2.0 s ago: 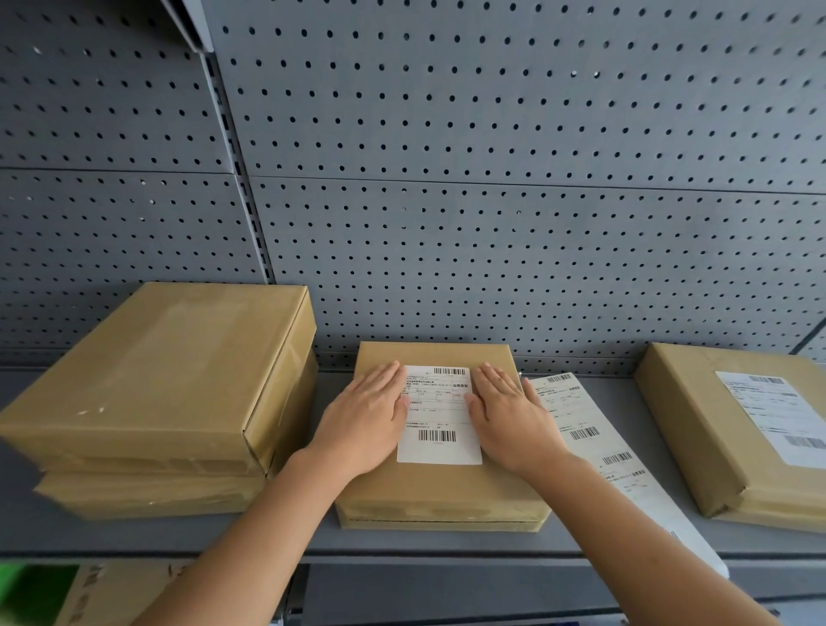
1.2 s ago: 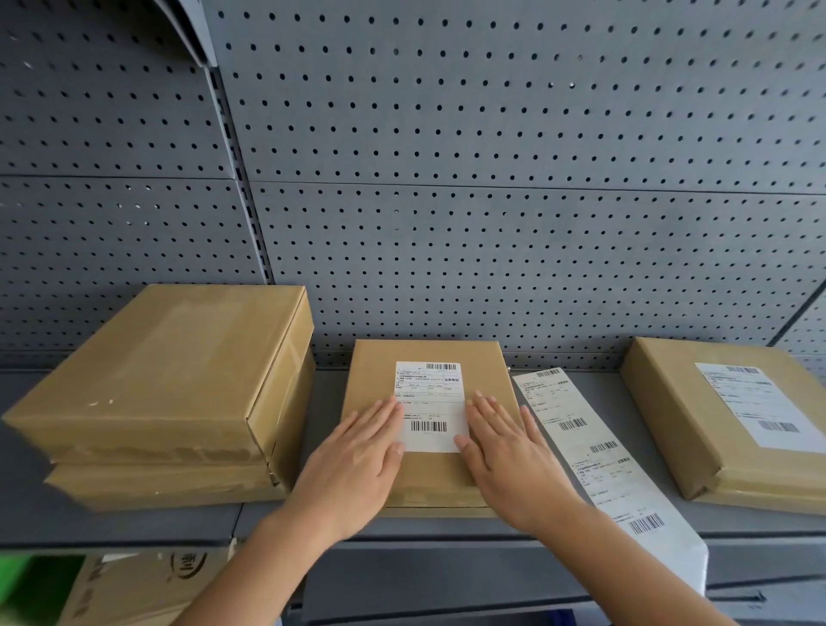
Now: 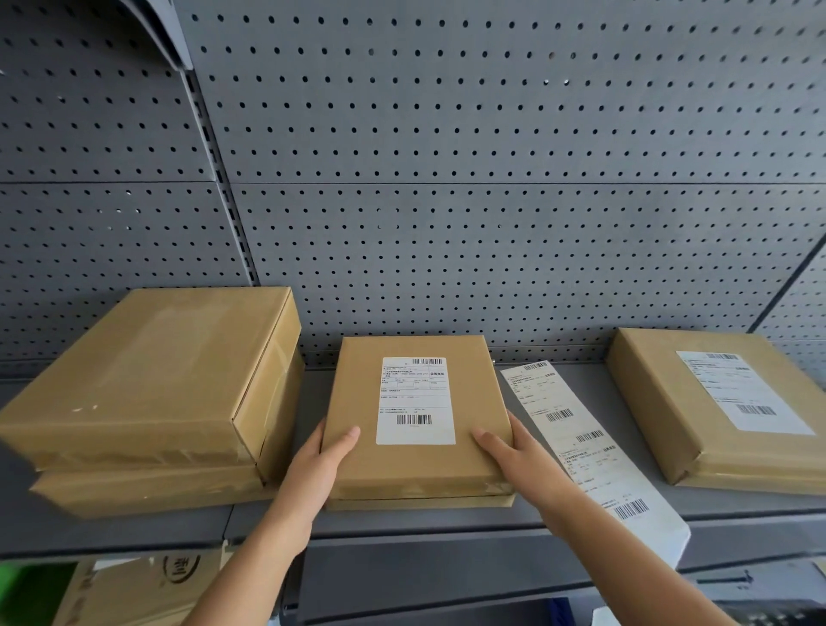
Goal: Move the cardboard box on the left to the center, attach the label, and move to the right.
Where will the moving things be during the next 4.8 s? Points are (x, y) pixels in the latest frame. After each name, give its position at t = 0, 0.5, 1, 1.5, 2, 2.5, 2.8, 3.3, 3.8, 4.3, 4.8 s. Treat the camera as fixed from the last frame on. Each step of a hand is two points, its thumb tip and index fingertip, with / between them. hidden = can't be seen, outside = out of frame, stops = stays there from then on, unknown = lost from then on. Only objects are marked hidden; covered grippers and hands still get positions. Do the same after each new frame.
brown cardboard box: (417, 417) (492, 375) (757, 343) (797, 371) (791, 367) stops
brown cardboard box with white specks: (165, 374) (165, 374) (165, 374) (165, 374) (165, 374) (165, 374) (165, 374) (165, 374) (172, 380) (310, 372) (426, 402)
left hand: (361, 428)/(351, 413) (435, 386)/(429, 365) (696, 343)/(675, 325) (760, 369)/(722, 363) (740, 359)/(674, 340) (524, 276)/(499, 264) (313, 283)/(296, 279) (27, 370)/(13, 368) (25, 391)/(43, 398) (204, 381)/(206, 398) (348, 413)/(337, 420)
right hand: (476, 427)/(481, 411) (571, 382)/(570, 364) outside outside outside (689, 289)/(682, 273) (502, 277)/(497, 258) (265, 334)/(273, 306) (243, 352)/(241, 341) (392, 346)/(388, 334) (498, 387)/(490, 374)

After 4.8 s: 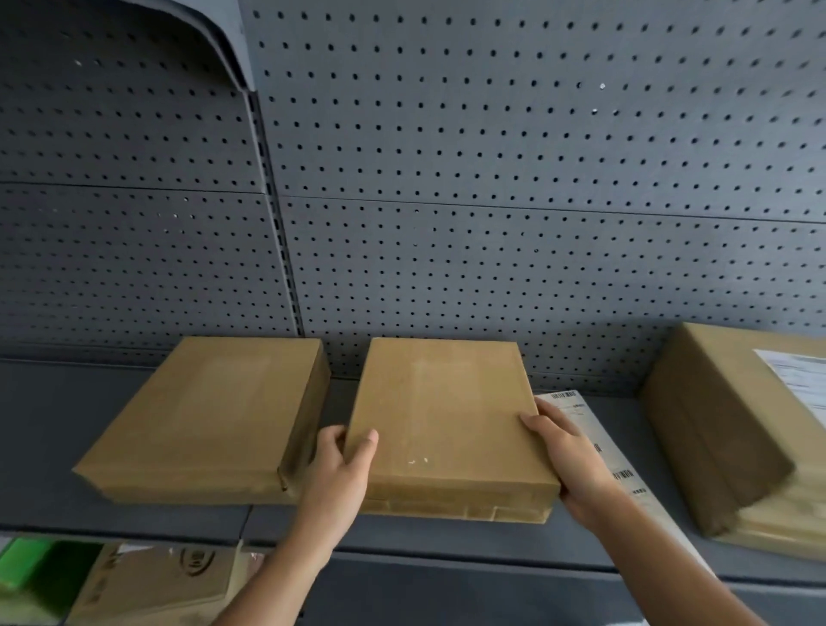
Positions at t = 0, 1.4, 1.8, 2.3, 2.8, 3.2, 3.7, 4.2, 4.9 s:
long white label backing strip: (619, 465) (619, 465) (627, 520) (616, 530) (620, 530) (619, 526) (637, 534) (627, 520) (616, 510)
white shipping label: (634, 512) (634, 512) (619, 482) (601, 447) (601, 462) (593, 455) (608, 467) (598, 455) (594, 448)
left hand: (371, 427)/(359, 432) (599, 458)/(607, 448) (595, 437)/(594, 440) (583, 414)/(570, 390) (587, 418)/(594, 380) (573, 386)/(575, 379) (580, 386)/(586, 385) (581, 381)/(597, 383) (582, 387)/(579, 380)
right hand: (524, 415)/(516, 401) (653, 594)/(635, 510) (644, 502)/(641, 459) (621, 518)/(613, 463) (608, 412)/(593, 388) (598, 403)/(588, 391) (598, 400)/(594, 397) (593, 400)/(591, 394) (596, 393)/(593, 385)

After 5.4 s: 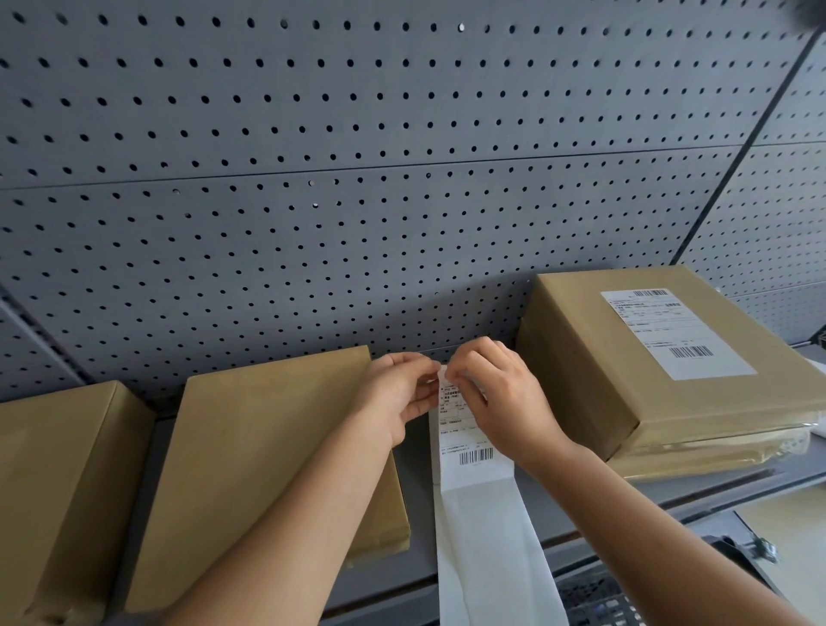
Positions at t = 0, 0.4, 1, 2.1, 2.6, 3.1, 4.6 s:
long white label backing strip: (484, 510) (463, 508) (481, 496) (480, 505) (463, 496) stops
white shipping label: (470, 428) (465, 421) (478, 387) (519, 370) (432, 375) (312, 400) (278, 446)
left hand: (435, 369)/(430, 362) (444, 361)/(450, 358) (462, 366)/(471, 352) (461, 395)/(463, 394) (379, 324)/(415, 354) (266, 374)/(278, 372) (236, 434)/(215, 404)
right hand: (457, 373)/(452, 375) (486, 369)/(478, 370) (527, 352)/(515, 357) (605, 324)/(592, 315) (474, 323)/(459, 315) (338, 328)/(335, 272) (308, 416)/(317, 391)

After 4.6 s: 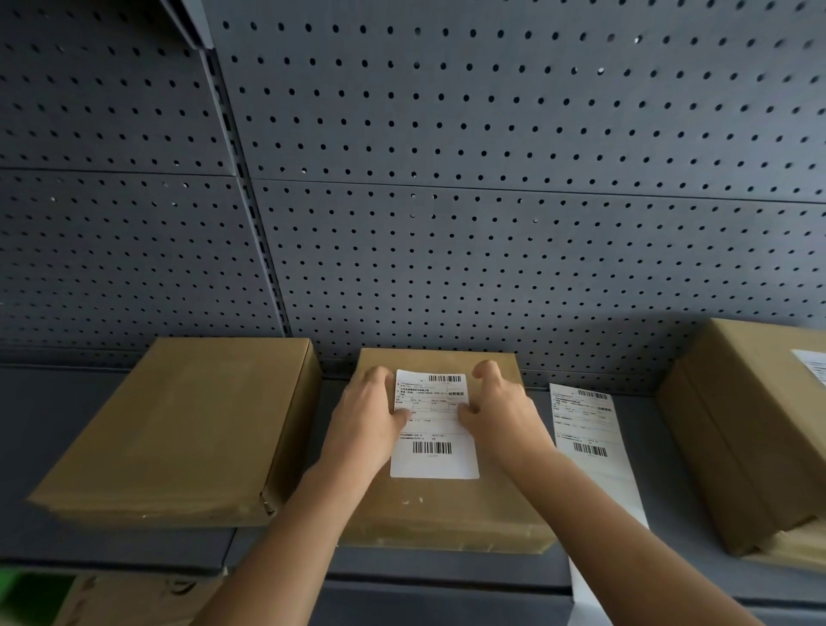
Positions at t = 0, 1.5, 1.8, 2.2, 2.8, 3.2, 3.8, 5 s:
brown cardboard box with white specks: (441, 448) (441, 448) (441, 448) (441, 448) (441, 448) (437, 445) (662, 346) outside
white shipping label: (434, 423) (430, 421) (430, 421) (430, 421) (430, 421) (431, 422) (673, 316) outside
left hand: (407, 403)/(391, 375) (423, 429)/(425, 386) (403, 430)/(400, 386) (430, 488)/(433, 426) (376, 466)/(339, 413) (377, 462)/(376, 447) (594, 366)/(595, 342) outside
right hand: (467, 403)/(476, 383) (429, 436)/(432, 393) (465, 436)/(471, 392) (426, 488)/(428, 427) (517, 477)/(544, 425) (510, 467)/(511, 445) outside/(816, 356) outside

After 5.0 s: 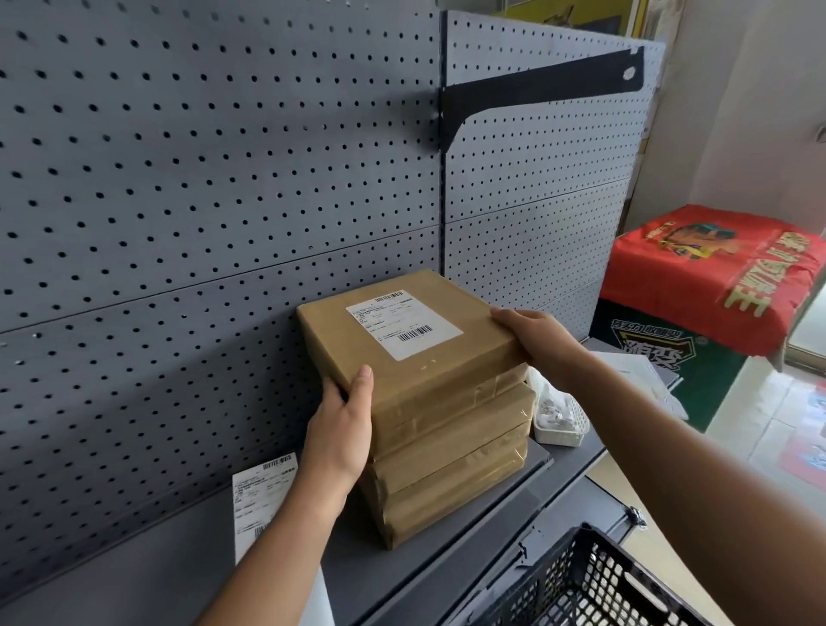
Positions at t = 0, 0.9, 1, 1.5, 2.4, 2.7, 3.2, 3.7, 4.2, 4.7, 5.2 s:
long white label backing strip: (271, 542) (271, 542) (271, 542) (271, 542) (271, 542) (271, 542) (271, 542) (271, 542) (271, 542) outside outside
white shipping label: (403, 323) (331, 344) stops
white shipping label: (265, 497) (265, 497) (265, 497) (265, 497) (265, 497) (265, 497) (265, 497) (265, 497) (265, 497) (259, 494) (230, 478)
left hand: (362, 364)/(353, 361) outside outside unknown
right hand: (490, 310)/(485, 329) (121, 402)/(130, 384) (19, 459)/(32, 435) outside outside (48, 595)/(92, 566) (107, 580)/(130, 566) (186, 533)/(201, 505) outside/(276, 547) (267, 526)/(261, 513) (230, 570)/(221, 542)

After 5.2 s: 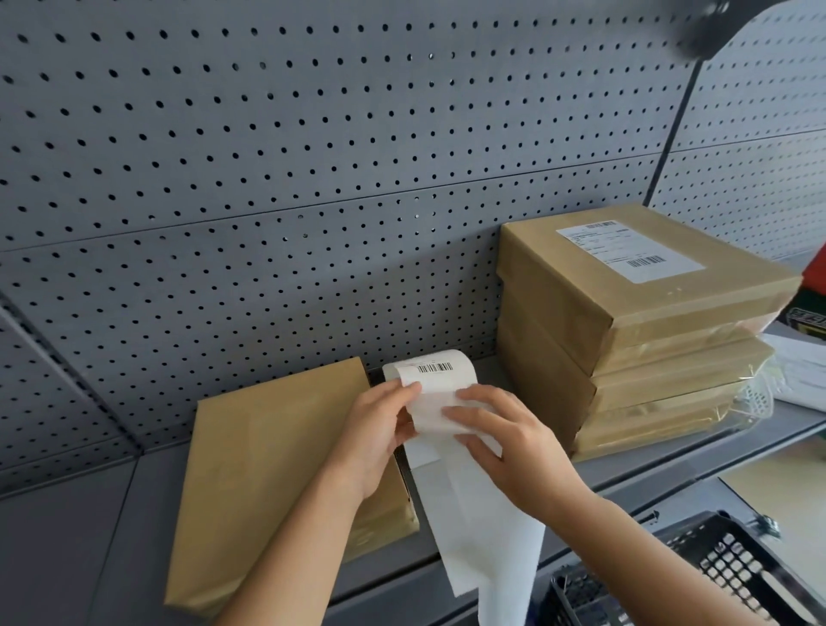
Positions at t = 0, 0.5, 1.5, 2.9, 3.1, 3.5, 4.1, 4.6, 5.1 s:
long white label backing strip: (471, 484) (463, 488) (453, 487) (461, 471) (458, 464) (463, 452) (493, 511) stops
white shipping label: (432, 368) (421, 369) (404, 373) (443, 329) (455, 309) (471, 260) (401, 313) (336, 382) (298, 424)
left hand: (417, 385)/(433, 379) (425, 388)/(428, 384) (413, 381)/(418, 381) (427, 378)/(417, 397) (424, 386)/(413, 394) (434, 387)/(426, 403) (355, 323)/(397, 349) (307, 392)/(316, 388) (246, 430)/(260, 439)
right hand: (461, 435)/(449, 412) (441, 393)/(434, 384) (427, 375)/(426, 375) (471, 287)/(464, 293) (491, 253)/(481, 256) (522, 214)/(511, 215) (404, 348)/(392, 344) (360, 374)/(359, 350) (322, 407)/(322, 398)

